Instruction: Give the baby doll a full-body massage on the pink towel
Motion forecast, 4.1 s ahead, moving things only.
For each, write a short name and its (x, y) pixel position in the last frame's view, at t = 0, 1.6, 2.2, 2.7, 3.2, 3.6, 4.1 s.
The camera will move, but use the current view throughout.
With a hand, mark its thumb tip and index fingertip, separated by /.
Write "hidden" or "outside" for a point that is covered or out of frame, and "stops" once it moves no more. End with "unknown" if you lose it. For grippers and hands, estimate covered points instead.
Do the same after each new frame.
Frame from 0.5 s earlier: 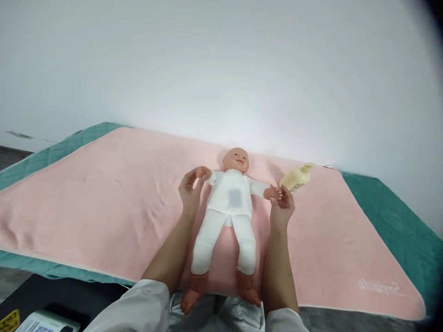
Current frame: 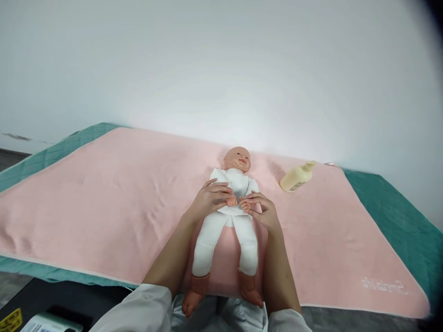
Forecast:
left hand: (228, 201)/(233, 198) (174, 178)/(177, 179) (179, 174)/(176, 171) (226, 194)/(230, 189) (229, 197)/(234, 194) (214, 185)/(212, 175) (179, 172)/(177, 170)
right hand: (244, 211)/(245, 202) (286, 198)/(287, 195) (287, 192)/(292, 188) (247, 208)/(248, 199) (240, 215)/(240, 206) (251, 206)/(255, 195) (297, 192)/(287, 187)

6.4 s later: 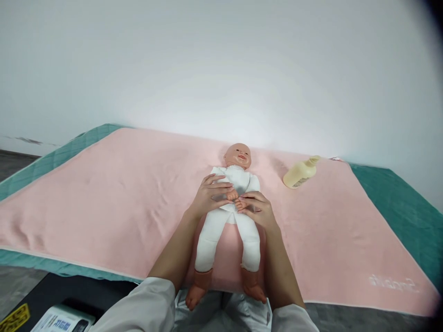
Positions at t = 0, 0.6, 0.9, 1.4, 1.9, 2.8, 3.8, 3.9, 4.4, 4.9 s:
left hand: (233, 200)/(233, 190) (194, 172)/(195, 166) (171, 171)/(177, 170) (176, 175)/(181, 178) (186, 168)/(184, 164) (228, 197)/(234, 193) (177, 171)/(177, 168) (177, 172)/(177, 171) (178, 174)/(180, 174) (217, 182)/(211, 172)
right hand: (238, 211)/(239, 199) (286, 189)/(289, 184) (303, 190)/(300, 186) (296, 192)/(288, 193) (296, 189)/(298, 186) (241, 211)/(238, 204) (296, 192)/(303, 192) (291, 193)/(300, 193) (288, 193)/(299, 192) (271, 190)/(279, 180)

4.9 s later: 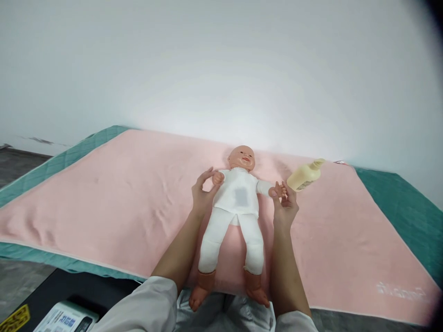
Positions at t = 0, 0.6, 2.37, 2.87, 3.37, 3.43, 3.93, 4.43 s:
left hand: (221, 183)/(215, 173) (230, 193)/(234, 192) (195, 178)/(191, 177) (194, 177)/(190, 177) (196, 177)/(190, 176) stops
right hand: (274, 191)/(282, 182) (246, 208)/(243, 206) (289, 192)/(292, 196) (291, 193)/(314, 198) (284, 214)/(285, 210) (285, 213)/(285, 208) (285, 199)/(284, 200) (276, 183)/(287, 175)

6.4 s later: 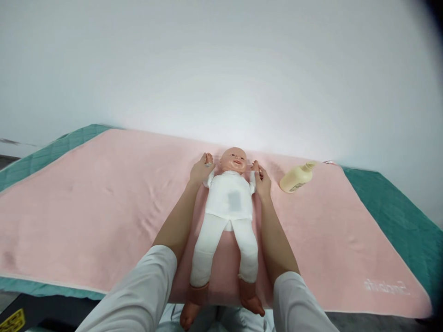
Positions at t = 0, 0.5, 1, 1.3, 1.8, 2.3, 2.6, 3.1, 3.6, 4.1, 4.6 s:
left hand: (214, 164)/(206, 154) (202, 156)/(195, 150) (187, 190)/(177, 180) (188, 214)/(182, 203) (188, 219)/(183, 206) (176, 184)/(163, 175) (188, 157)/(179, 151) (216, 162)/(213, 153) (217, 160)/(215, 163) (204, 151)/(201, 145) (189, 178)/(184, 170)
right hand: (256, 170)/(257, 166) (273, 174)/(280, 168) (274, 216)/(282, 205) (266, 227)/(269, 215) (265, 229)/(270, 217) (290, 193)/(297, 185) (276, 171)/(281, 162) (254, 168)/(255, 164) unknown

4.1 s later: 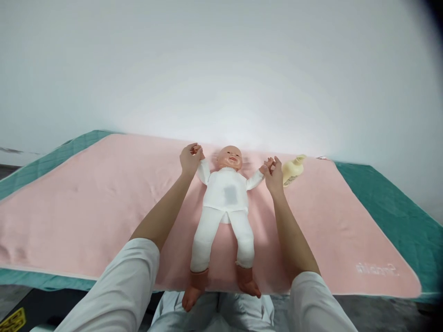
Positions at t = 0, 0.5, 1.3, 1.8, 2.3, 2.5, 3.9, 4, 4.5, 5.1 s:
left hand: (200, 150)/(198, 145) (187, 174)/(182, 167) (188, 211)/(189, 207) (182, 181)/(173, 168) (205, 156)/(200, 140) (209, 158)/(205, 142) (198, 160)/(196, 153) (193, 166)/(192, 158) (187, 205)/(184, 196) (186, 212)/(181, 199)
right hand: (265, 166)/(274, 156) (271, 201)/(278, 191) (263, 222)/(269, 210) (280, 189)/(286, 184) (253, 167)/(256, 155) (250, 167)/(251, 157) (263, 173)/(273, 164) (266, 184)/(278, 173) (259, 218)/(267, 204) (260, 222)/(265, 208)

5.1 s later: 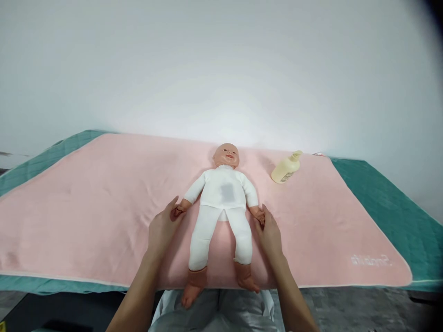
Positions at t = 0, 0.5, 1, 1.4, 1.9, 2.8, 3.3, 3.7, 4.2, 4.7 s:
left hand: (183, 211)/(177, 198) (173, 174)/(151, 163) (194, 146)/(193, 142) (203, 155)/(202, 151) (204, 160)/(202, 156) (181, 172)/(176, 163) (181, 207)/(174, 194) (181, 209)/(179, 198) (181, 223)/(172, 205) (178, 273)/(175, 256)
right hand: (257, 218)/(262, 204) (274, 183)/(283, 174) (254, 157)/(256, 148) (241, 158)/(244, 154) (239, 162)/(242, 158) (261, 182)/(268, 168) (263, 212)/(268, 200) (265, 213)/(266, 206) (266, 213)/(270, 204) (268, 212)/(273, 204)

